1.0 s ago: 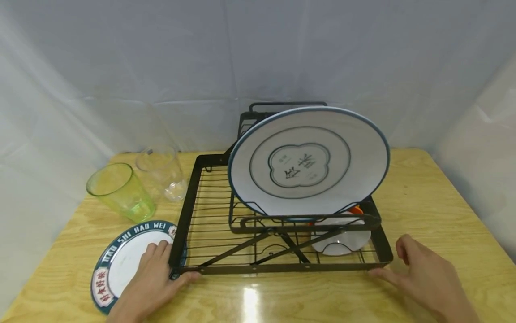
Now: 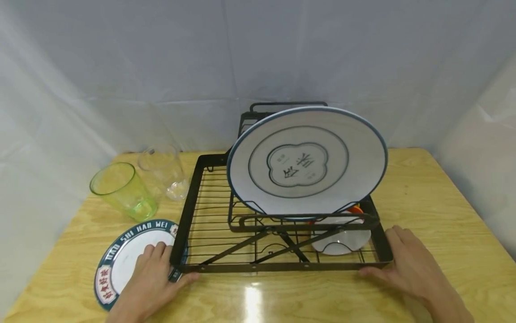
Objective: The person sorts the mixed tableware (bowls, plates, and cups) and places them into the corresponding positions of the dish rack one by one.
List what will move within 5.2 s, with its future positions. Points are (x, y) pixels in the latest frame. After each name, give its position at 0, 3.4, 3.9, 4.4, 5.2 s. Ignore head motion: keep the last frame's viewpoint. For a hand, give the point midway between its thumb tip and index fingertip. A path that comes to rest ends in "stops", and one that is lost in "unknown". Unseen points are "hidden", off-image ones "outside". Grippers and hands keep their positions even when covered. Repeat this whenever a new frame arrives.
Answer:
small white plate with lettered teal rim: (139, 264) hidden (127, 228) (148, 208) hidden

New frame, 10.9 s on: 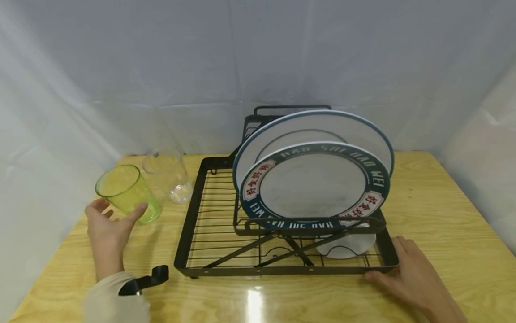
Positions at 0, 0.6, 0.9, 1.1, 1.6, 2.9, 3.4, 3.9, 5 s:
green translucent cup: (130, 195) (130, 195) (130, 195) (130, 195) (129, 194) (123, 183) (128, 180) (142, 180) (171, 185)
left hand: (120, 199) (122, 195) (127, 196) (128, 198) (131, 202) (129, 191) (134, 192) (146, 193) (161, 193)

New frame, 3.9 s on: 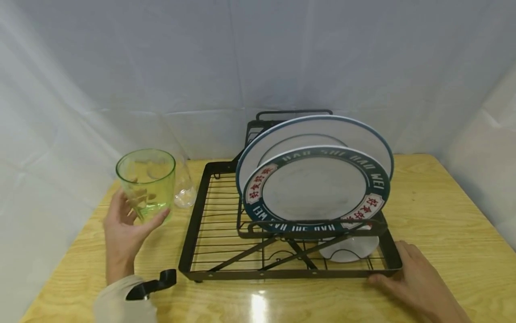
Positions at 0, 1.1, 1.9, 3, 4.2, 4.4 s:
green translucent cup: (148, 184) (176, 188) (184, 193) (198, 196) (210, 198) (212, 200)
left hand: (152, 197) (166, 197) (172, 200) (184, 200) (196, 200) (199, 200)

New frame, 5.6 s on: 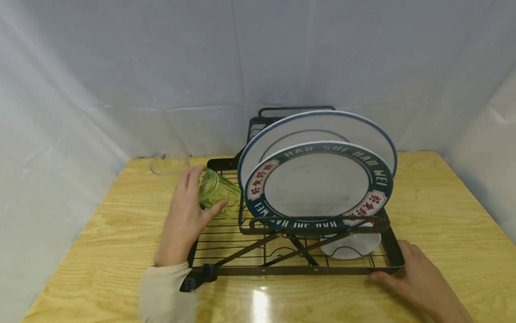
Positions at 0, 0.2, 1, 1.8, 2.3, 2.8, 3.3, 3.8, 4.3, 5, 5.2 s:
clear colorless cup: (171, 170) (171, 170) (171, 170) (167, 193) (168, 202) (161, 213) (160, 219) (162, 219) (159, 224) (165, 228) (170, 228)
left hand: (211, 183) (215, 179) (174, 183) (163, 188) (155, 184) (139, 184) (157, 190) (158, 184) (158, 186) (159, 190) (163, 189)

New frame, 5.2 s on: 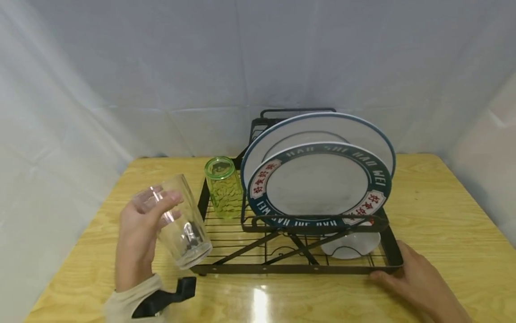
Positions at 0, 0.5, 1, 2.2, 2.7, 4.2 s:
clear colorless cup: (177, 223) (177, 223) (192, 230) (212, 225) (213, 224) hidden
left hand: (167, 188) (157, 190) (167, 197) (193, 210) (193, 212) unknown

